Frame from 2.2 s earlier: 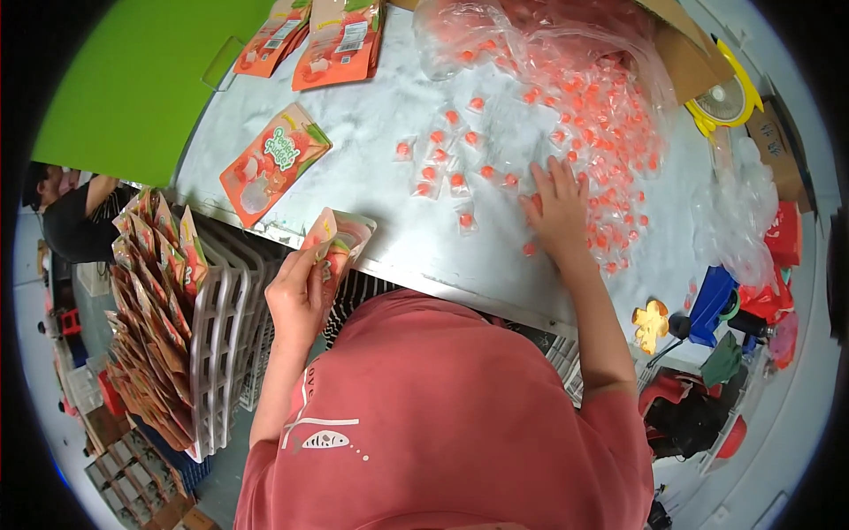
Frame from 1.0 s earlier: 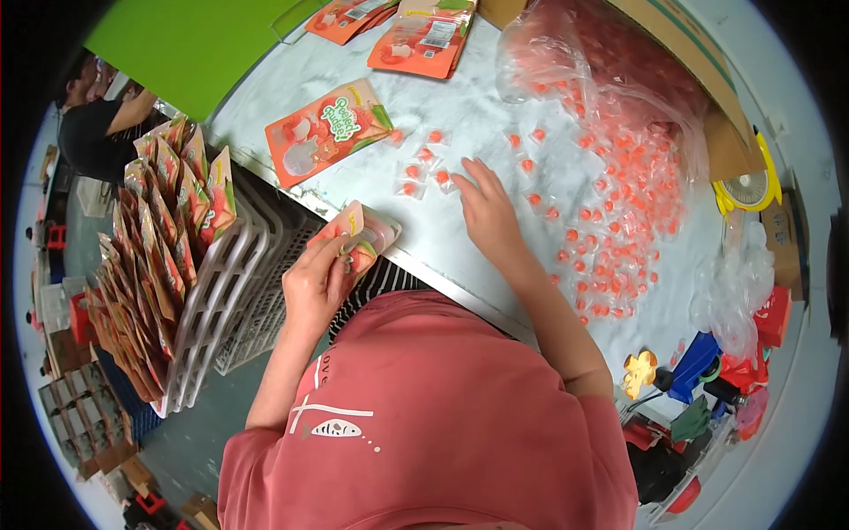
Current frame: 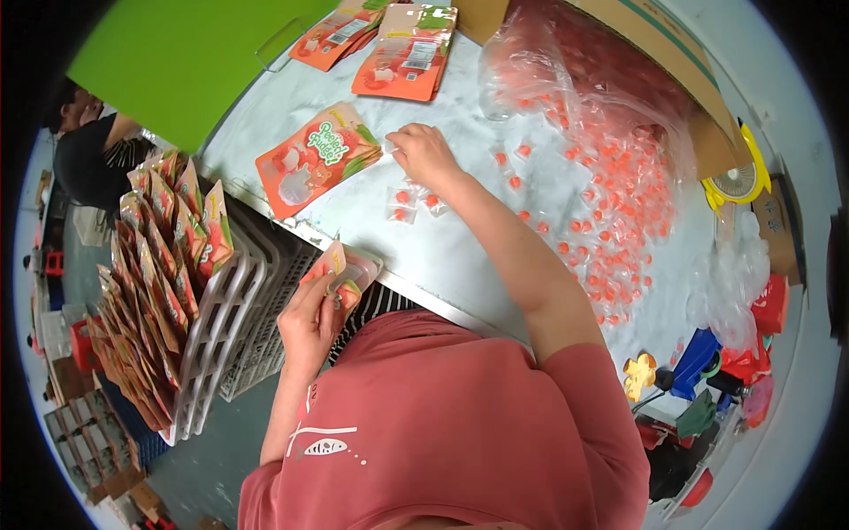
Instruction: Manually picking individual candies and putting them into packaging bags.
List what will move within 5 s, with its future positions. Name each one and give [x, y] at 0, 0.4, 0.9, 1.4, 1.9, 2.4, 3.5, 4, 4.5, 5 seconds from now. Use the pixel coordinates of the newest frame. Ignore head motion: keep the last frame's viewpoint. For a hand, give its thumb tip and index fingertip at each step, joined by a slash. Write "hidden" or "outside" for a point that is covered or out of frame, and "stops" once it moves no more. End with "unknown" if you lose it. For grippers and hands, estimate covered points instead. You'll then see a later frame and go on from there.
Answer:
orange candy pouch: [342, 278] [337, 276] [343, 279] [351, 279] [351, 278] [346, 281] [357, 279] [357, 283] [364, 282] [366, 281]
handful of wrapped red candies: hidden hidden hidden hidden hidden hidden [518, 252] [492, 249] [464, 254] [464, 254]
handful of wrapped red candies: [411, 192] [415, 185] [415, 185] [415, 185] [415, 185] [418, 181] stops
left hand: [329, 294]/[331, 276] [322, 293]/[326, 275] [329, 295]/[332, 278] [336, 293]/[340, 276] [334, 292]/[337, 276] [330, 295]/[334, 278] [338, 290]/[344, 274] stops
right hand: [399, 152]/[392, 144] [494, 147]/[491, 129] [512, 196]/[520, 171] [514, 188]/[520, 173] [507, 165]/[507, 146] [431, 175]/[435, 155] [553, 274]/[557, 252] [472, 262]/[487, 236] [545, 273]/[553, 257] [579, 261]/[583, 247]

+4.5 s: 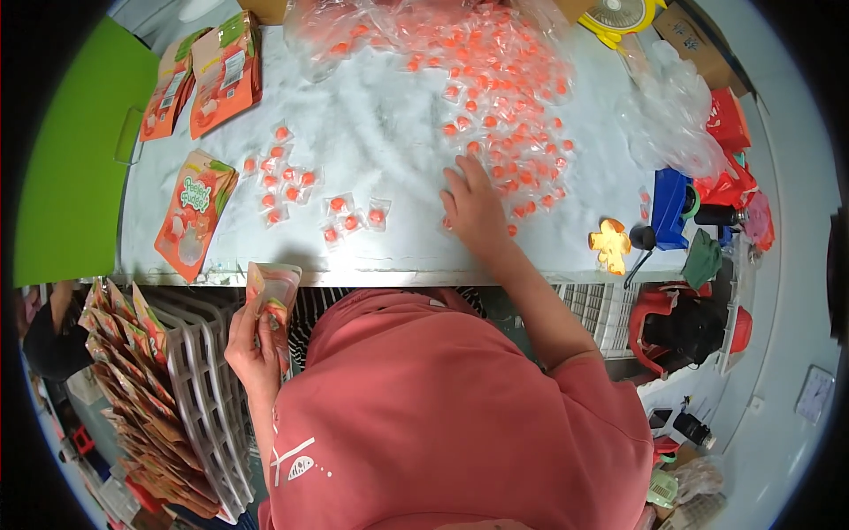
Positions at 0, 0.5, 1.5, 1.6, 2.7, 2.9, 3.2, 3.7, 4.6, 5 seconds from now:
orange candy pouch: [273, 295] [275, 294] [277, 291] [278, 290] [273, 278] [268, 280] [266, 271] [291, 225] [301, 206] [294, 221]
handful of wrapped red candies: [350, 217] [350, 217] [350, 217] [350, 217] [313, 207] [320, 207] [327, 209] [294, 127] hidden hidden
right hand: [448, 192]/[447, 172] [478, 161]/[473, 146] [397, 247]/[404, 193] [390, 248]/[395, 192] [308, 242]/[303, 212] [313, 232]/[308, 213] [323, 217]/[319, 207] [285, 118]/[283, 120] [304, 133]/[290, 129] [275, 144]/[261, 113]

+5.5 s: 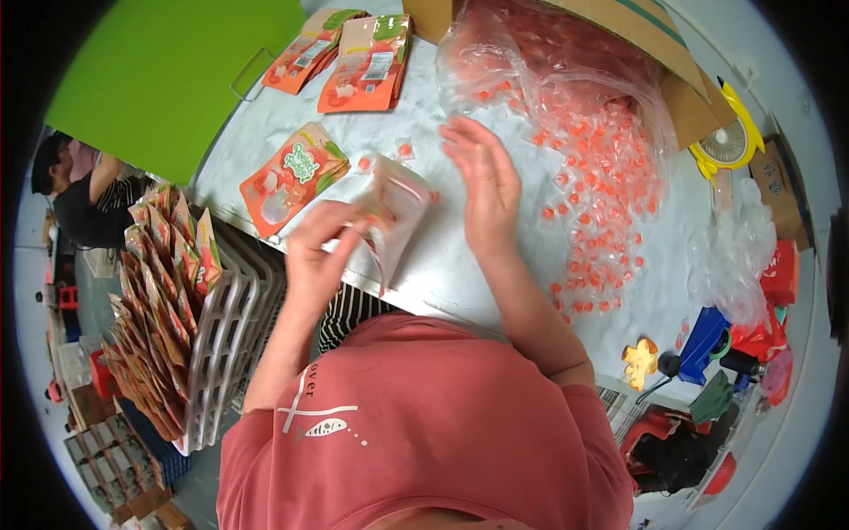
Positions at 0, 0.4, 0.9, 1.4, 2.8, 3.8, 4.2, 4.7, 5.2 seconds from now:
orange candy pouch: [390, 216] [296, 219] [301, 226] [354, 216] [250, 219] [247, 267] [248, 270] [268, 263] [319, 244]
handful of wrapped red candies: [388, 184] [388, 186] [380, 173] [429, 148] hidden hidden hidden hidden hidden
few wrapped red candies: hidden hidden hidden hidden hidden hidden [377, 200] [364, 202] [378, 171]
left hand: [357, 225]/[359, 210] [275, 235]/[275, 225] [284, 242]/[283, 234] [338, 224]/[336, 207] [229, 245]/[224, 232] [238, 291]/[229, 279] [239, 295]/[229, 282] [253, 287]/[245, 273] [304, 261]/[299, 243]
right hand: [465, 154]/[452, 124] [383, 225]/[391, 162] [368, 202]/[364, 176] [430, 117]/[421, 119] [373, 170]/[379, 138] [346, 201]/[342, 175] [326, 242]/[312, 222] [364, 226]/[354, 206] [376, 135]/[362, 138]

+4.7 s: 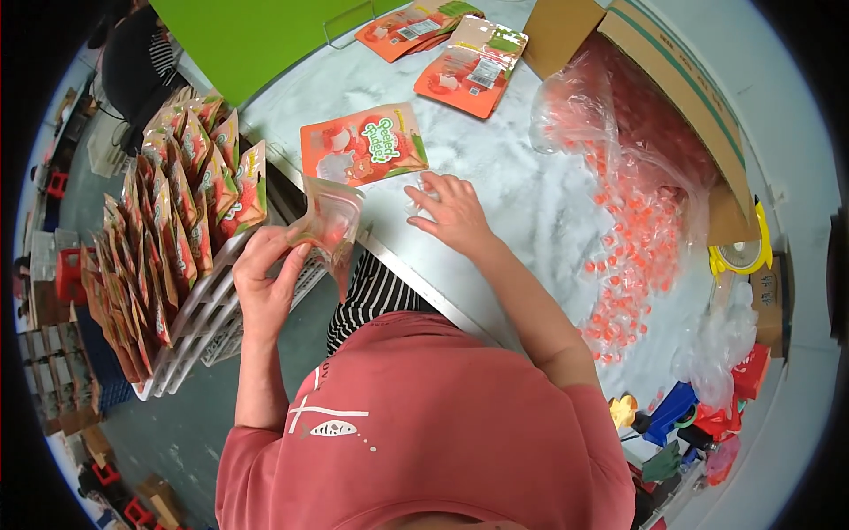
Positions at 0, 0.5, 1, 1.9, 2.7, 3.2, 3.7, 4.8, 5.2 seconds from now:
orange candy pouch: [330, 227] [400, 228] [484, 229] [468, 276] [479, 279] [467, 296] [431, 274] [455, 301] [460, 298]
few wrapped red candies: [427, 196] [486, 179] [511, 204] hidden hidden hidden hidden hidden hidden
left hand: [303, 247]/[300, 230] [376, 239]/[380, 219] [467, 228]/[476, 209] [456, 236]/[463, 238] [468, 261]/[479, 248] [459, 276]/[470, 262] [418, 258]/[431, 252] [425, 275]/[436, 269] [443, 270]/[451, 265]
right hand: [418, 219]/[416, 196] [498, 146]/[480, 141] [533, 170]/[520, 165] [496, 296]/[492, 273] [486, 297]/[487, 275] [482, 328]/[487, 310] [484, 281]/[477, 262] [485, 289]/[502, 288] [477, 289]/[491, 286]

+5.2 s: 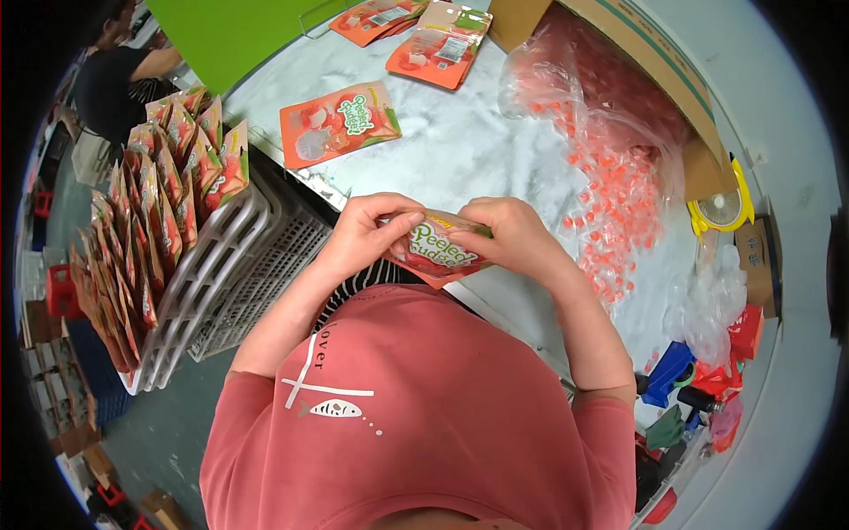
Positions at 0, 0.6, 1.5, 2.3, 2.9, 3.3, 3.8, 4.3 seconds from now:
orange candy pouch: [436, 248] [425, 247] [425, 234] [438, 223] [441, 228] [443, 257] [443, 257] [424, 249]
left hand: [418, 221]/[425, 217] [414, 221]/[418, 220] [399, 205]/[401, 203] [385, 218]/[392, 212] [408, 207]/[414, 201] [424, 235]/[425, 238] [414, 223]/[420, 232] [389, 206]/[397, 225]
right hand: [453, 235]/[467, 234] [432, 230]/[445, 227] [462, 237]/[459, 228] [490, 211]/[483, 210] [487, 224]/[478, 215] [454, 245]/[463, 226] [461, 268]/[461, 267] [464, 267]/[454, 259]

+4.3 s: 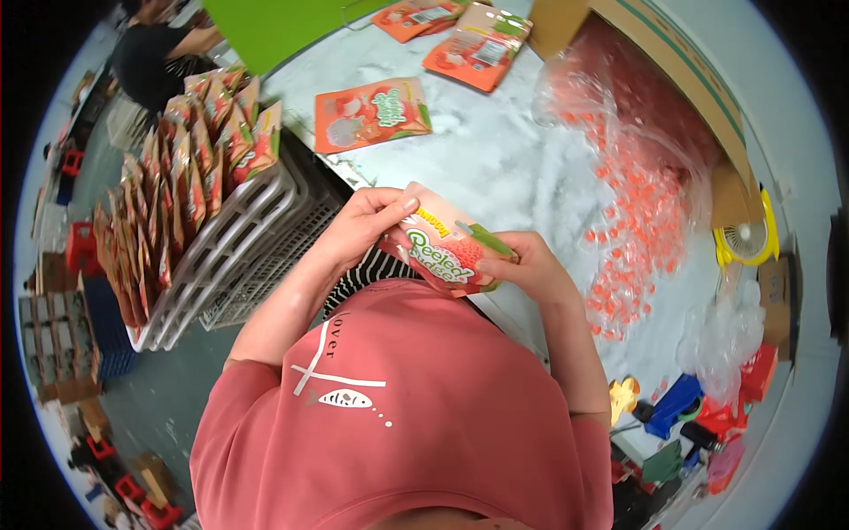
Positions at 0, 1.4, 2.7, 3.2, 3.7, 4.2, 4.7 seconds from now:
orange candy pouch: [442, 244] [116, 258] hidden hidden hidden hidden hidden
orange candy pouch: [371, 114] hidden [393, 120] [425, 150] [425, 196] [413, 198] [420, 206]
left hand: [412, 198]/[419, 218] [132, 290]/[117, 283] [200, 274]/[186, 248] [374, 241]/[382, 216] [472, 218]/[460, 208] [466, 222]/[458, 229] [476, 241]/[471, 237]
right hand: [479, 266]/[470, 258] [352, 213]/[341, 209] [440, 130]/[448, 115] [483, 168]/[480, 168] [471, 233]/[469, 241] [482, 222]/[485, 222] [487, 228]/[474, 219]

